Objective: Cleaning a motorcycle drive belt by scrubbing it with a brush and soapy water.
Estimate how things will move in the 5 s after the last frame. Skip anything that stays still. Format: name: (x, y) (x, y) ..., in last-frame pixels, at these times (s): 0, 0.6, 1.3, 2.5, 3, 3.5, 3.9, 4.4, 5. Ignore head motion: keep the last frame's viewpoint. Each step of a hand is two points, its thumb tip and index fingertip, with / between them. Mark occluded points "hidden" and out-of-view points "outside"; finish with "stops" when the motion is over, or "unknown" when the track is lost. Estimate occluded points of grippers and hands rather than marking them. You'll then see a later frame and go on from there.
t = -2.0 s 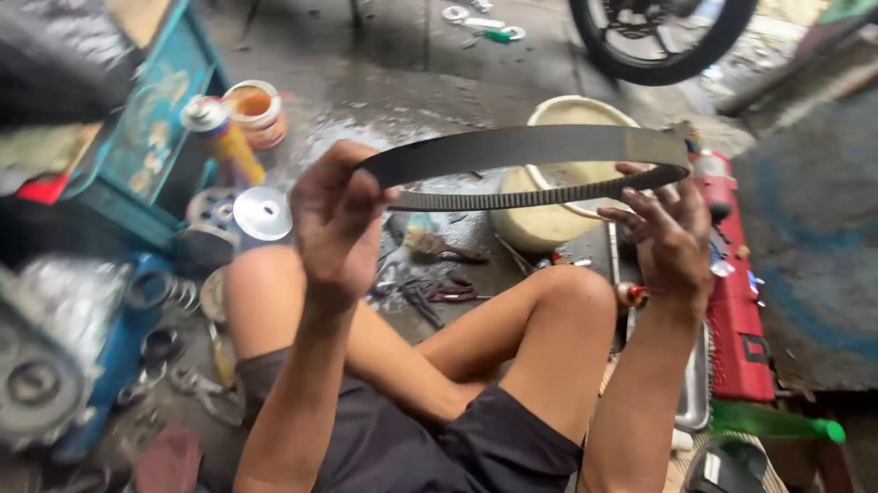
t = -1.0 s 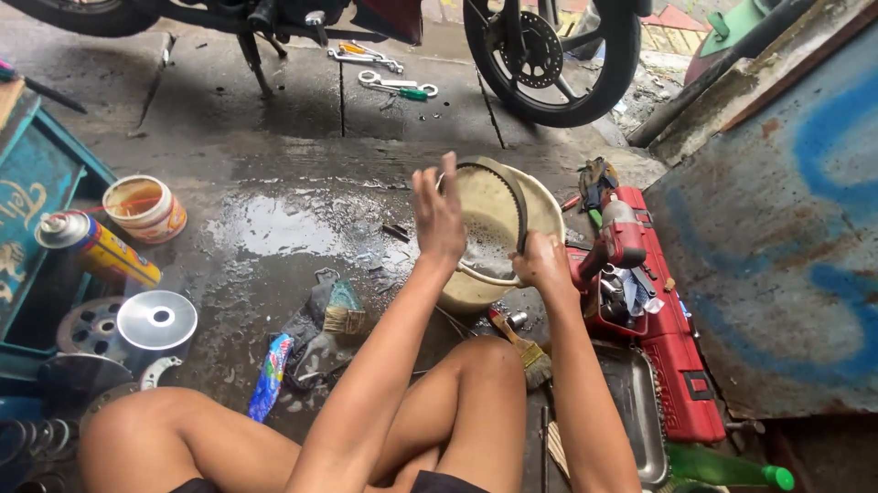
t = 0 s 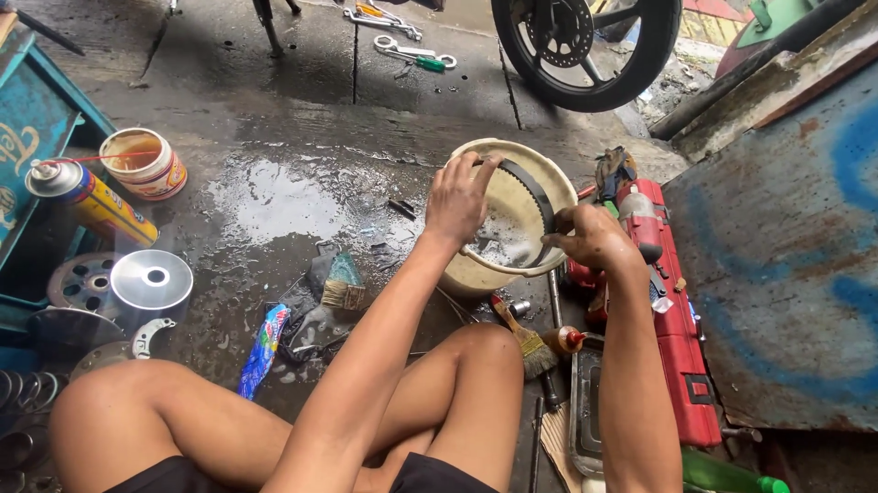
black toothed drive belt: (521, 205) (529, 227) (530, 209) (549, 165) (394, 190) (242, 316) (241, 304) (163, 287) (254, 326)
blue soap paste packet: (263, 351) (263, 351) (263, 351) (263, 351) (263, 351) (263, 351) (263, 351) (290, 352) (309, 346)
left hand: (480, 195)/(497, 156) (484, 198)/(486, 189) (470, 191)/(498, 158) (459, 166)/(462, 140) (287, 211)/(270, 179) (216, 293)/(216, 273) (226, 287)/(239, 282) (163, 308)/(176, 290) (226, 320)/(241, 315)
right hand: (550, 243)/(554, 232) (546, 238)/(553, 229) (548, 241)/(554, 216) (588, 143)/(601, 119) (480, 151)/(465, 129) (263, 257)/(220, 252) (364, 318)/(360, 318) (295, 356)/(321, 348) (327, 334)/(312, 326)

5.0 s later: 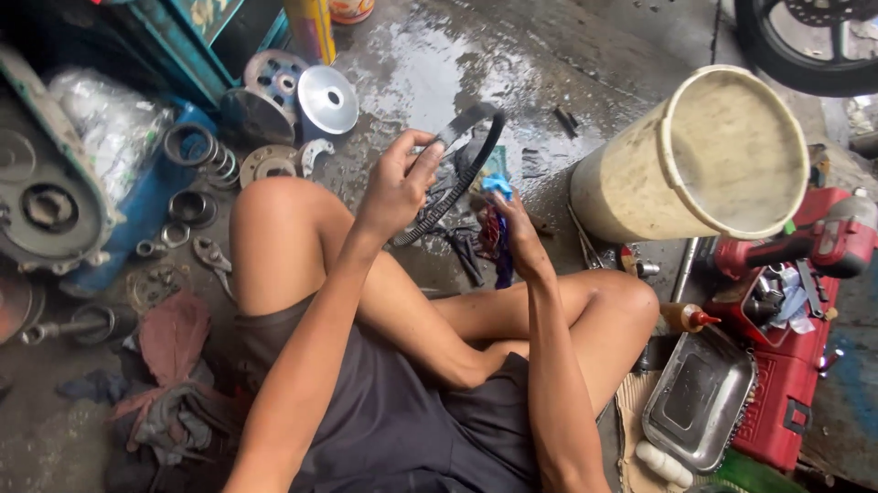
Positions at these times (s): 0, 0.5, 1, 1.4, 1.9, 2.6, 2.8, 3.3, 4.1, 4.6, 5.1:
black toothed drive belt: (456, 167) (435, 158) (442, 147) (441, 148) (431, 163) (474, 146) (485, 145) (487, 150) (479, 143) (444, 212) (434, 212)
blue soap paste packet: (499, 212) (442, 228) (501, 253) (496, 254) (444, 246) (481, 199) (476, 193) (480, 196) (462, 170) (471, 157) (460, 149)
left hand: (439, 148)/(443, 149) (416, 155)/(427, 150) (431, 159)/(441, 157) (425, 160)/(435, 161) (412, 150)/(416, 149) (501, 223)/(488, 168) (494, 193)/(481, 181) (481, 187)/(471, 182) (480, 171)/(462, 165) (514, 122)/(485, 135) (493, 103)/(475, 107)
right hand: (497, 209)/(480, 193) (438, 235)/(441, 221) (448, 237)/(455, 236) (449, 241)/(454, 239) (452, 253)/(422, 220) (453, 236)/(457, 210) (460, 226)/(459, 200) (494, 225)/(495, 180) (507, 230)/(498, 195) (470, 239)/(459, 211) (439, 251)/(432, 215)

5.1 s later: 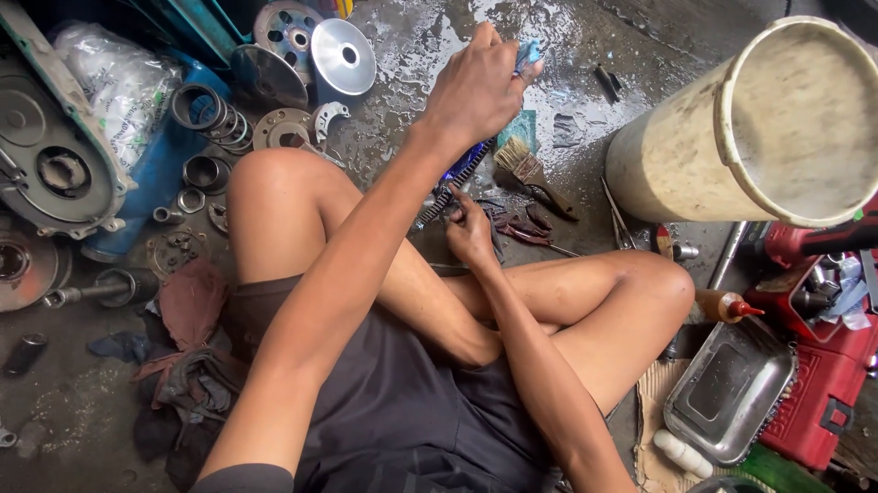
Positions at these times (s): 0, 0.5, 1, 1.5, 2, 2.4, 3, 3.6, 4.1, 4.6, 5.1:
black toothed drive belt: (456, 185) (451, 175) (472, 156) (479, 155) (505, 86) (526, 111) (540, 124) (542, 130) (527, 123) (520, 119) (523, 111)
blue soap paste packet: (491, 116) (510, 77) (514, 84) (518, 77) (415, 82) (487, 110) (498, 146) (497, 145) (487, 106) (493, 104) (494, 99)
left hand: (533, 63)/(510, 68) (533, 63)/(510, 65) (535, 77)/(508, 79) (513, 95)/(520, 54) (475, 101)/(425, 90) (528, 111)/(495, 118) (526, 153)/(497, 145) (522, 147)/(494, 144) (502, 112)/(490, 115) (501, 113)/(499, 101) (501, 110)/(499, 98)
right hand: (456, 226)/(451, 186) (462, 220)/(451, 174) (474, 217)/(455, 191) (537, 89)/(527, 54) (583, 37)/(584, 29) (581, 95)/(581, 92) (520, 194)/(533, 133) (512, 200)/(522, 139) (496, 198)/(489, 166) (459, 195)/(444, 164) (438, 194)/(440, 190)

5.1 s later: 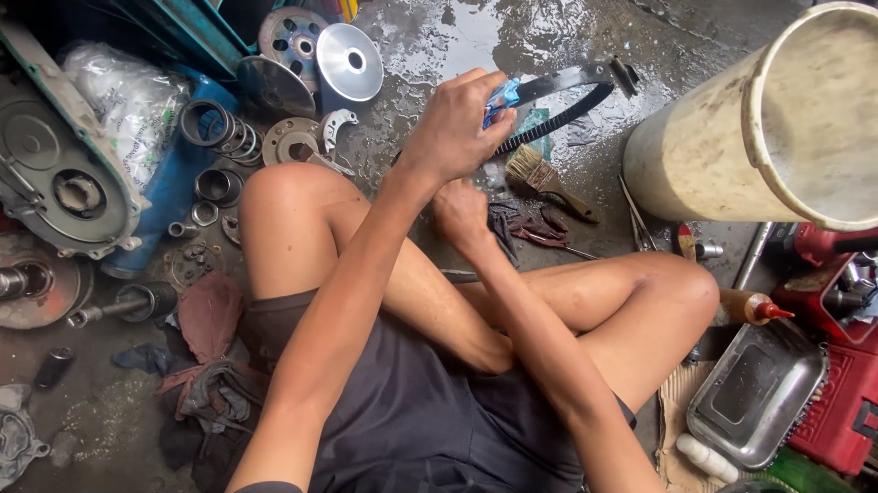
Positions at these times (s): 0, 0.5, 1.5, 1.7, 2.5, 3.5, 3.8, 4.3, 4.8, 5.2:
black toothed drive belt: (528, 112) (524, 114) (519, 120) (522, 121) (525, 126) (521, 136) (505, 125) (506, 87) (501, 144) (512, 148)
blue soap paste packet: (498, 101) (494, 104) (483, 109) (486, 108) (495, 114) (486, 118) (469, 109) (367, 67) (459, 116) (473, 148)
left hand: (505, 112)/(503, 101) (504, 115)/(503, 97) (499, 122)/(501, 92) (500, 124)/(501, 88) (510, 127)/(506, 93) (497, 128)/(492, 123) (485, 119)/(481, 111) (430, 49)/(419, 8) (486, 117)/(468, 117) (506, 146)/(476, 133)
right hand: (445, 197)/(448, 193) (478, 182)/(477, 161) (483, 190)/(491, 153) (495, 192)/(496, 155) (428, 210)/(434, 198) (474, 205)/(483, 169) (539, 128)/(561, 80) (607, 81)/(623, 50) (577, 156)/(599, 140) (509, 179)/(529, 122)

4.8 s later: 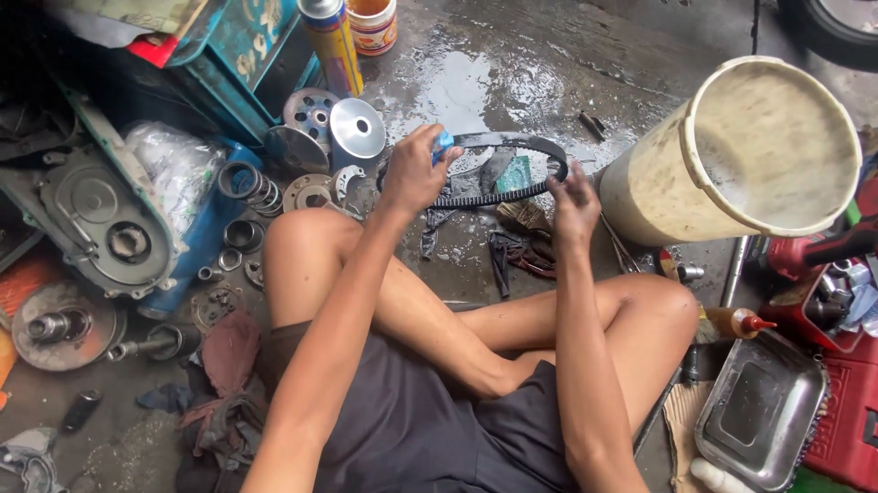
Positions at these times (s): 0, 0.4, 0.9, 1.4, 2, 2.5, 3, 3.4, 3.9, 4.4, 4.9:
black toothed drive belt: (480, 170) (487, 170) (487, 168) (491, 167) (487, 164) (483, 160) (482, 158) (495, 158) (500, 163) (488, 166) (499, 142)
blue soap paste packet: (439, 148) (454, 173) (453, 173) (457, 172) (449, 160) (444, 141) (444, 140) (452, 140) (461, 144) (423, 142) (417, 105)
left hand: (461, 146)/(447, 148) (482, 168)/(456, 161) (469, 170)/(461, 164) (470, 165)/(459, 162) (457, 154)/(453, 151) (448, 147)/(451, 135) (449, 144)/(456, 129) (454, 146)/(464, 128) (463, 150)/(474, 130) (448, 151)/(454, 129) (462, 109)/(457, 70)
right hand: (551, 174)/(570, 159) (484, 194)/(496, 145) (466, 209)/(473, 158) (473, 209)/(474, 163) (503, 206)/(501, 167) (470, 227)/(454, 193) (461, 232)/(463, 186) (422, 242)/(427, 216) (443, 239)/(447, 202) (517, 208)/(511, 201) (563, 128)/(563, 107)

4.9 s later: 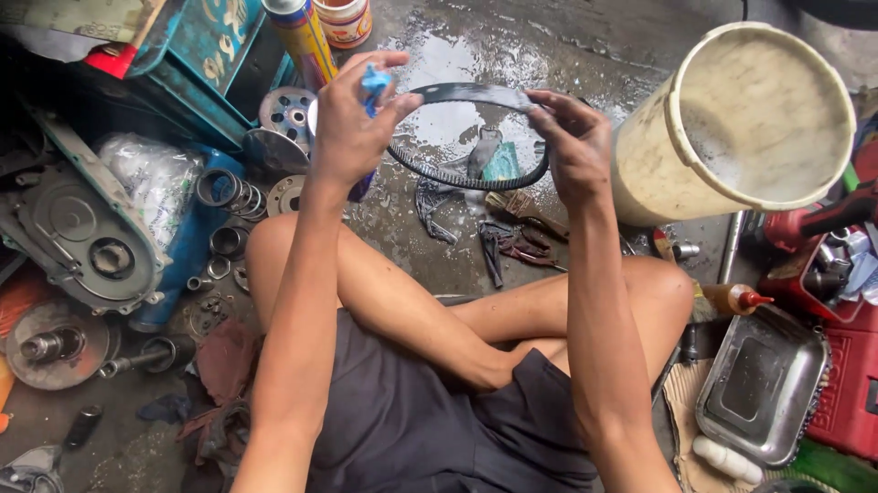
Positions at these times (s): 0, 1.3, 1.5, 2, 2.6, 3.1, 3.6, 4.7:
black toothed drive belt: (464, 134) (462, 161) (464, 160) (462, 157) (455, 147) (439, 149) (450, 149) (455, 146)
blue soap paste packet: (372, 103) (445, 174) (444, 173) (444, 168) (409, 125) (400, 131) (411, 134) (410, 133)
left hand: (420, 103)/(410, 63) (472, 169)/(447, 166) (470, 170)/(446, 165) (466, 165)/(443, 161) (436, 125)/(425, 115) (430, 132)/(416, 111) (440, 135)/(425, 114) (437, 126)/(421, 132)
right hand: (530, 114)/(530, 92) (457, 205)/(460, 155) (459, 205)/(461, 157) (457, 205)/(459, 158) (463, 215)/(461, 183) (455, 217)/(448, 184) (438, 228)/(435, 188) (495, 194)/(496, 193)

